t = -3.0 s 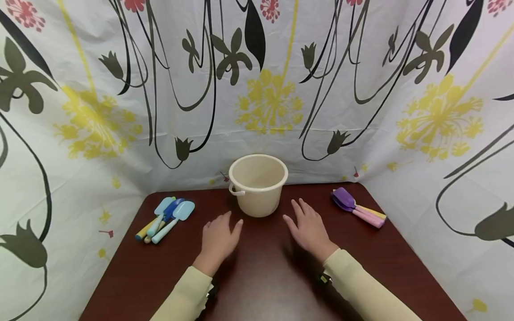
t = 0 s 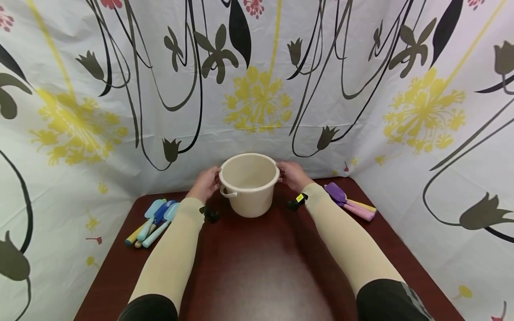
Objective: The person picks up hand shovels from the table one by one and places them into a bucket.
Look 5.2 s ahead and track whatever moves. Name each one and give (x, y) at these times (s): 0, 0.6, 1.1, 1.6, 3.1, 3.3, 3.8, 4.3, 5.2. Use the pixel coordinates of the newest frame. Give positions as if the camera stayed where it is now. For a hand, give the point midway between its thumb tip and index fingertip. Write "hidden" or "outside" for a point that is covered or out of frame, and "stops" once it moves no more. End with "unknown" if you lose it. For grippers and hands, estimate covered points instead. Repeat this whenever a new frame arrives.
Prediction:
cream plastic bucket: (250, 185) (250, 193) (254, 202) (255, 212) stops
left hand: (227, 170) (227, 178) (227, 188) (228, 196) stops
right hand: (279, 167) (281, 173) (284, 180) (287, 189) (289, 192) (288, 192) (292, 190) (325, 192) (360, 206)

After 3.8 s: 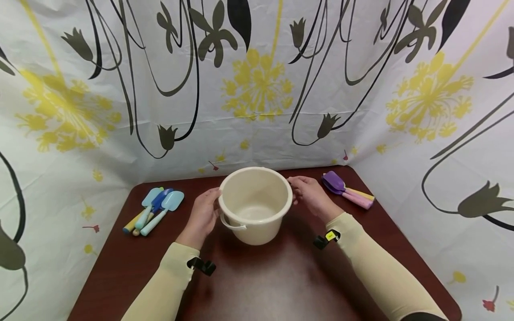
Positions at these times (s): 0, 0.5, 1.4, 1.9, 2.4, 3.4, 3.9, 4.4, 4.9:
right hand: (292, 180) (325, 181) (360, 195) (364, 200) (361, 202) (352, 201) (349, 198) (347, 197) (351, 192)

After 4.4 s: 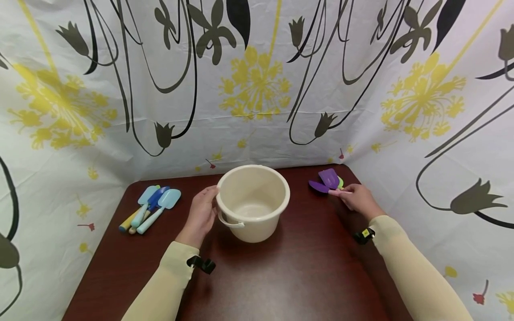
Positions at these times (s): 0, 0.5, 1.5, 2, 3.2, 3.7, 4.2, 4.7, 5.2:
pointed purple trowel with pink handle: (330, 192) (331, 190) (330, 185) (326, 175) (316, 162) (303, 166) (293, 170) (283, 175) (276, 180)
right hand: (344, 195) (347, 190) (347, 181) (346, 173) (337, 157) (325, 158) (317, 159) (306, 162) (296, 167)

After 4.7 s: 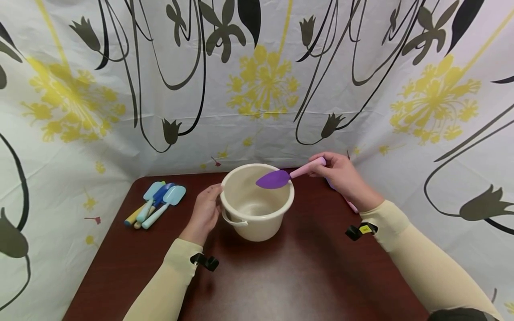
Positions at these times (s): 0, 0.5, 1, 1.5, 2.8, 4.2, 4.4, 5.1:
pointed purple trowel with pink handle: (290, 176) (283, 180) (275, 185) (267, 193) (257, 201) (261, 205) (262, 206) (264, 209)
right hand: (314, 163) (303, 168) (293, 173) (284, 179) (270, 188) (273, 195) (272, 203) (276, 205)

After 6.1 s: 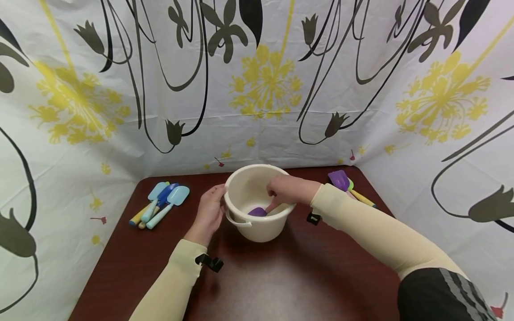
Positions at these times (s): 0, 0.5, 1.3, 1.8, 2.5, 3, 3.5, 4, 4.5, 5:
right hand: (275, 203) (284, 181) (346, 183) (355, 194) (359, 200) (360, 203) (358, 203) (357, 203) stops

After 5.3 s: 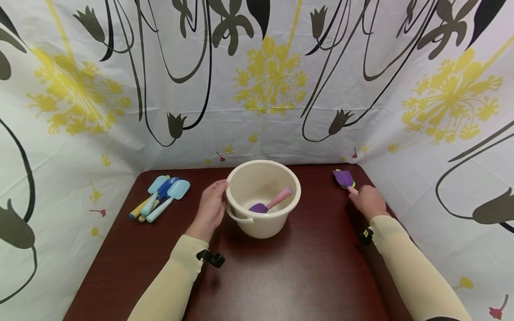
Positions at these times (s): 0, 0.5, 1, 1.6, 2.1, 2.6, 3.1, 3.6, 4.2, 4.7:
square purple shovel with pink handle: (349, 187) (352, 184) (352, 184) (354, 182) (354, 182) (351, 181) (345, 174) (336, 165) (328, 161) (321, 160)
right hand: (361, 197) (361, 192) (363, 190) (368, 184) (371, 182) (368, 180) (362, 174) (356, 164) (350, 161) (344, 159)

